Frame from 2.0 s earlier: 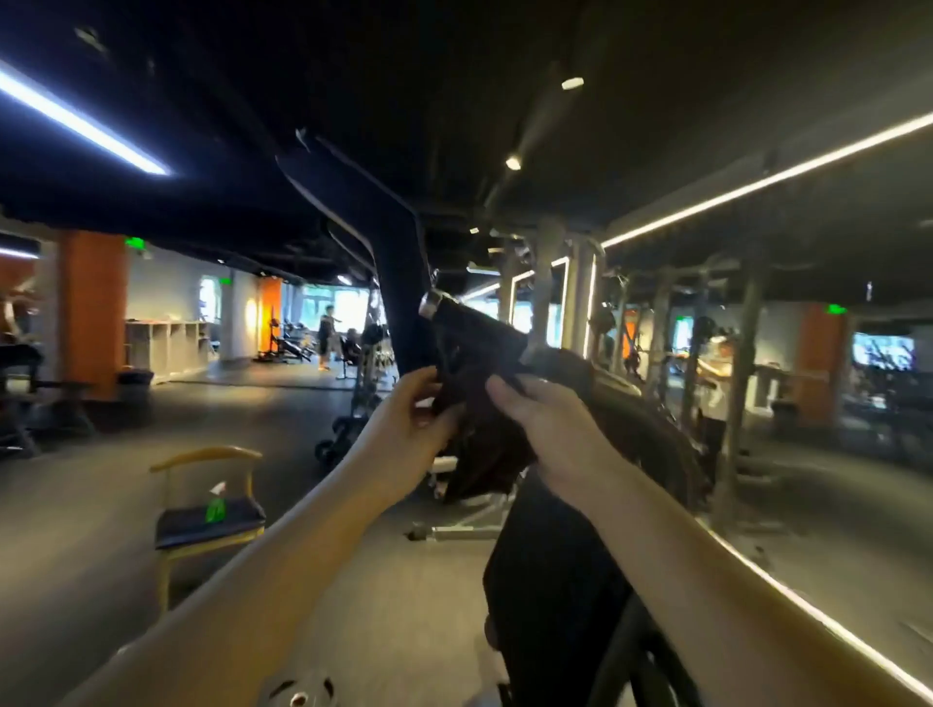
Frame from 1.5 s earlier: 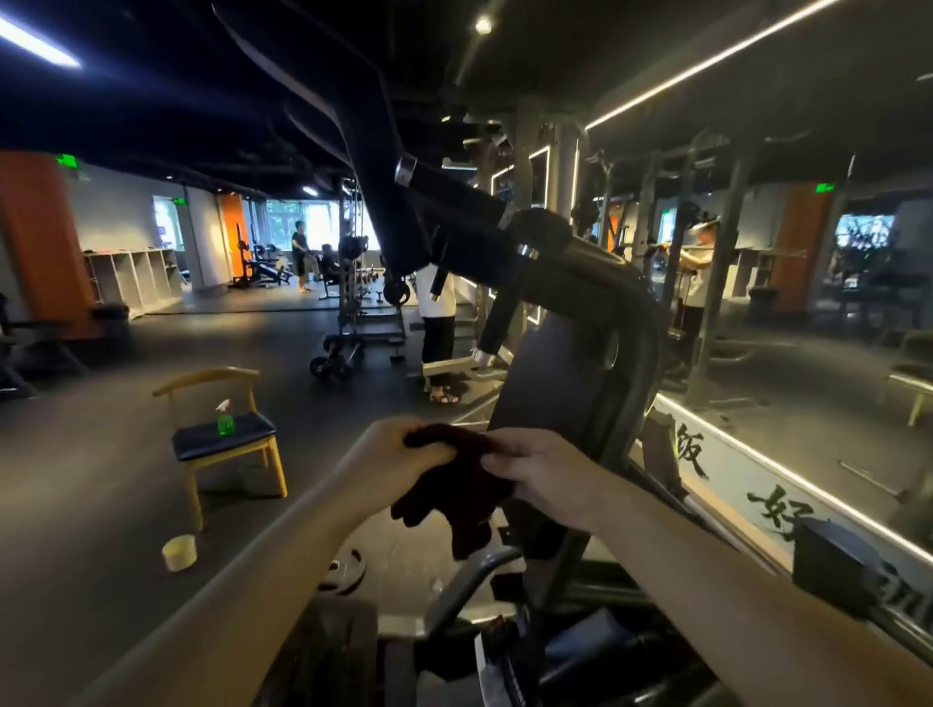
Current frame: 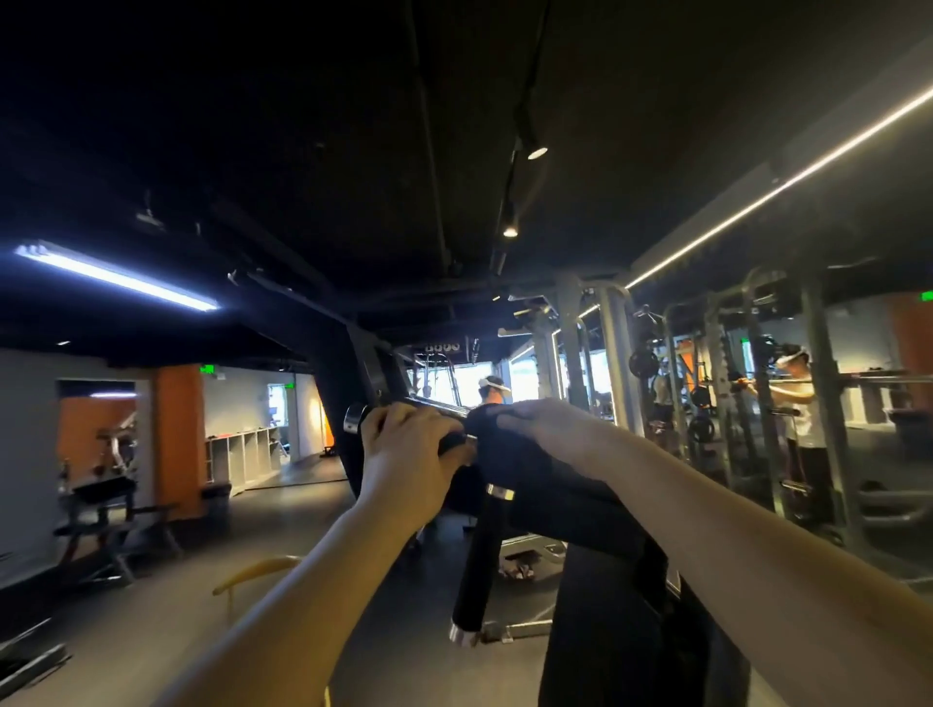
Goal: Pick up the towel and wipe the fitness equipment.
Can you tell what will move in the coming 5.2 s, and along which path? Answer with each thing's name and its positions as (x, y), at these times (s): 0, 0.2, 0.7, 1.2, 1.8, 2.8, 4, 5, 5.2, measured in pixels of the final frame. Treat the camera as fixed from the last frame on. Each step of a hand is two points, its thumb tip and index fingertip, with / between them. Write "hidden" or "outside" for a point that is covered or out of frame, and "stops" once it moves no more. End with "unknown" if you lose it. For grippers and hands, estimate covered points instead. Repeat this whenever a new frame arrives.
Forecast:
dark red towel: (503, 445) (500, 447) (525, 456) (407, 414) (421, 433) (378, 426) (298, 675) (369, 450) (378, 450)
left hand: (472, 432)/(461, 419) (470, 436)/(462, 419) (471, 437)/(460, 418) (347, 410)/(352, 397) (349, 408)/(364, 399) (352, 406)/(366, 399) (289, 648)/(304, 606) (370, 451)/(368, 432) (378, 451)/(381, 430)
right hand: (496, 416)/(484, 412) (497, 417)/(479, 414) (533, 425)/(522, 432) (388, 384)/(390, 371) (411, 424)/(407, 404) (368, 406)/(362, 389) (318, 620)/(306, 608) (424, 429)/(411, 416) (417, 431)/(407, 417)

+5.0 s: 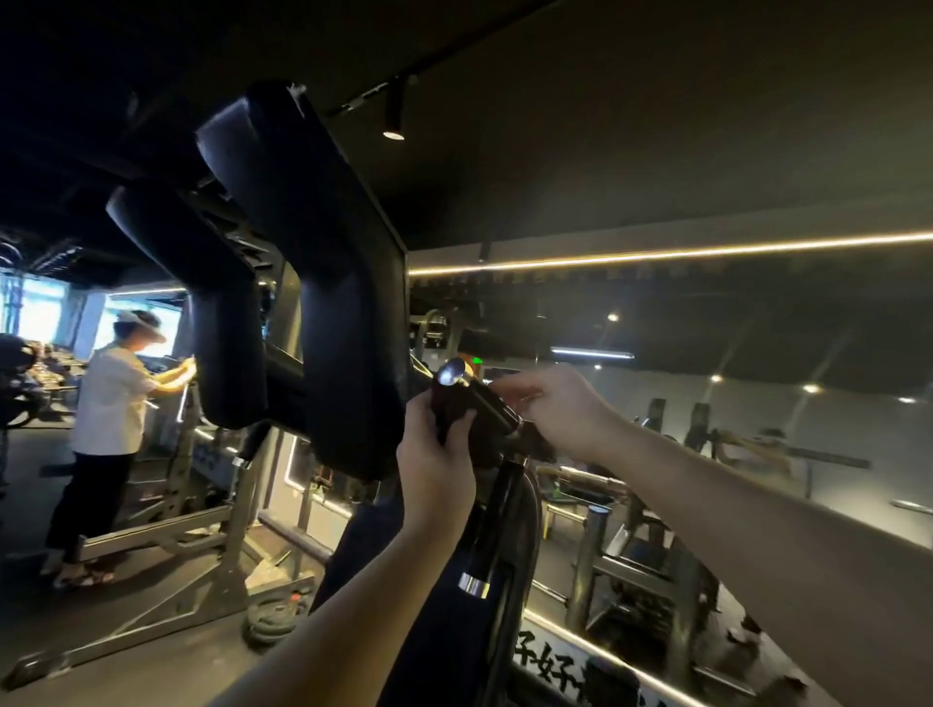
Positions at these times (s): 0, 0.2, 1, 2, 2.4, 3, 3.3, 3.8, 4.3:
dark red towel: (455, 413) (457, 413) (487, 441) (556, 481) (526, 501) (522, 510) (501, 590) (509, 578) (510, 597)
left hand: (464, 414)/(452, 393) (465, 415)/(457, 393) (498, 446)/(493, 428) (490, 511)/(500, 523) (475, 554)/(480, 541) (468, 555)/(468, 554) (464, 565)/(463, 559) (461, 579)/(464, 575) (468, 584)/(468, 570)
right hand: (525, 403)/(490, 387) (521, 404)/(487, 386) (539, 461)/(502, 437) (558, 463)/(569, 460) (521, 481)/(534, 476) (527, 487)/(526, 482) (495, 590)/(494, 576) (496, 580)/(500, 553) (499, 594)/(499, 575)

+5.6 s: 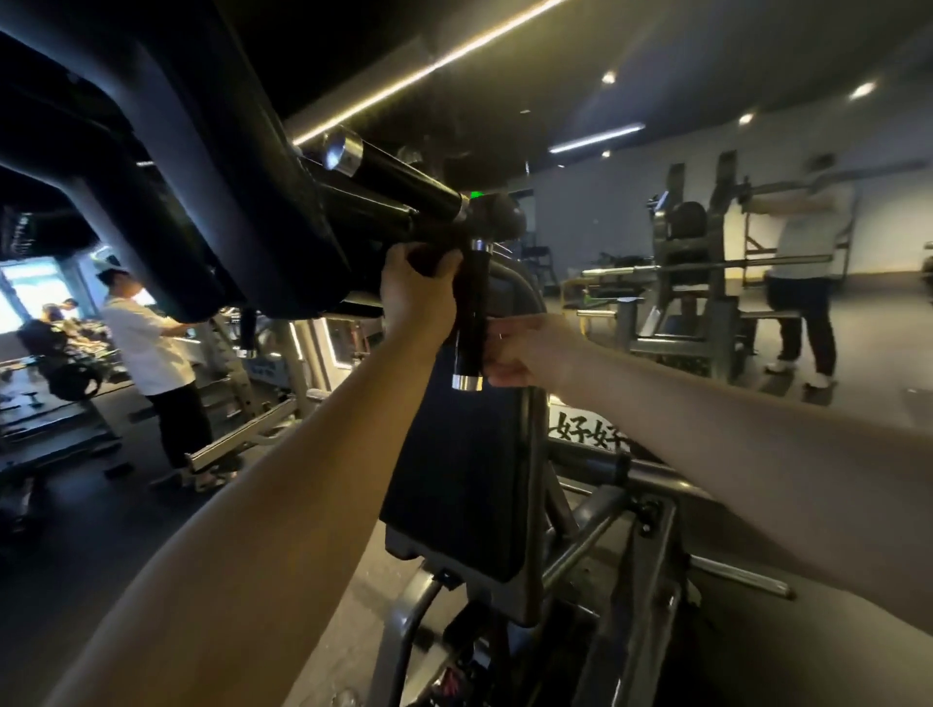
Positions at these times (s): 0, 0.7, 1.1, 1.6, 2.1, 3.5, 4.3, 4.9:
dark red towel: (426, 262) (451, 335) (485, 531) (527, 354) (489, 411) outside outside outside
left hand: (461, 253)/(435, 241) (462, 331)/(450, 305) (484, 508)/(469, 487) (444, 376)/(454, 386) (461, 387)/(465, 369) outside outside outside
right hand: (493, 357)/(483, 338) (505, 374)/(478, 345) (488, 477)/(492, 494) (521, 354)/(528, 335) (487, 419)/(475, 401) outside outside outside

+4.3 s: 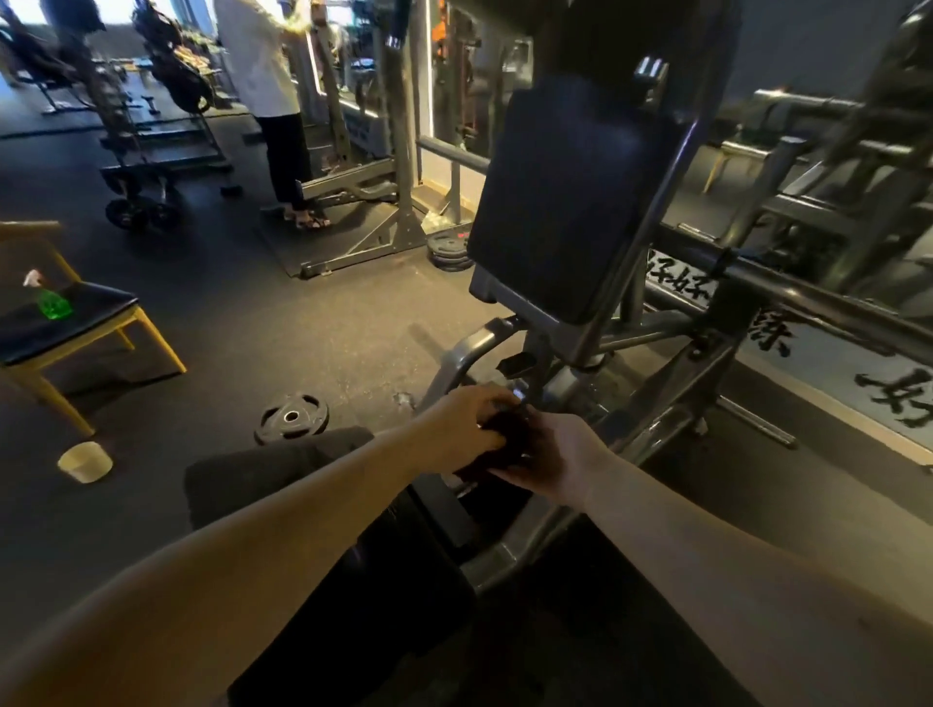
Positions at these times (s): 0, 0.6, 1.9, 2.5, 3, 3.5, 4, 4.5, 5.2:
dark red towel: (504, 440) (429, 342) outside outside outside outside outside outside outside
left hand: (500, 436)/(518, 404) (420, 306)/(423, 305) outside outside outside outside outside outside outside
right hand: (524, 413)/(497, 414) (453, 323)/(452, 317) outside outside outside outside outside outside outside

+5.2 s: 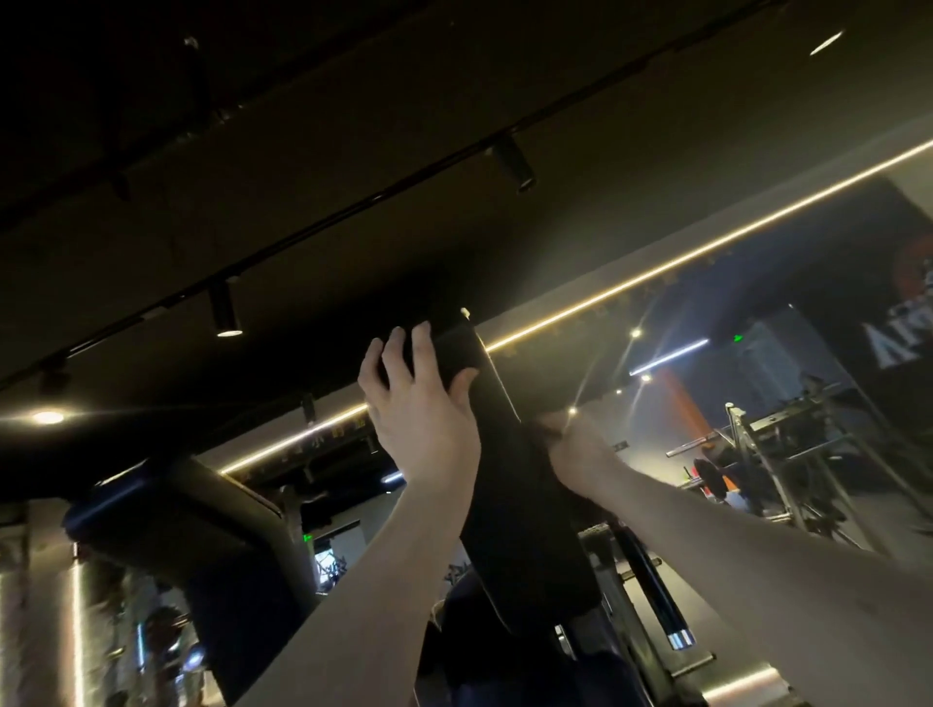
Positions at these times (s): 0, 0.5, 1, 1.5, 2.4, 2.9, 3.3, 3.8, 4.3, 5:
dark red towel: (542, 445) (574, 529) (543, 527) (367, 464) (358, 409) (401, 479) (463, 577) (481, 611) outside (546, 648)
left hand: (464, 372)/(419, 330) (464, 374)/(420, 329) (414, 446)/(384, 403) (367, 451)/(343, 433) (367, 418)/(384, 409) (407, 481)/(426, 483) (484, 583)/(489, 567) (502, 613)/(503, 602) (571, 702)/(569, 675) (489, 567)/(488, 558)
right hand: (544, 436)/(520, 439) (581, 521)/(557, 531) (550, 511)/(542, 510) (368, 426)/(357, 430) (454, 423)/(479, 385) (488, 506)/(508, 452) (536, 527)/(537, 499) (561, 565)/(557, 536) (575, 700)/outside (544, 634)/(544, 627)

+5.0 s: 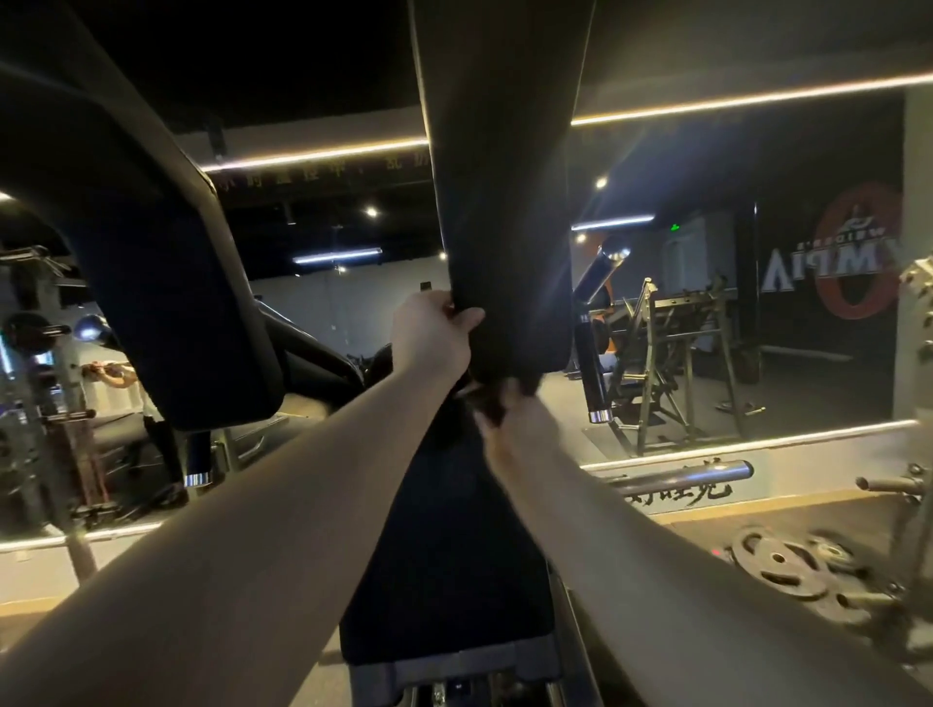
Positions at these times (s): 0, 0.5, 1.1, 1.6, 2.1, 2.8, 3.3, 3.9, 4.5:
dark red towel: (500, 394) (463, 407) (267, 519) (73, 551) (50, 280) (138, 120) (168, 156) (215, 243) (255, 359)
left hand: (473, 307)/(471, 302) (470, 311)/(470, 306) (256, 471)/(266, 477) (30, 457)/(60, 450) outside/(12, 189) outside outside (46, 94)/outside outside
right hand: (504, 381)/(502, 377) (459, 397)/(462, 384) (279, 488)/(265, 446) (93, 494)/(166, 409) (55, 204)/(93, 204) (143, 133)/(135, 124) (170, 142)/(159, 121) (216, 235)/(210, 206) (257, 318)/(246, 308)

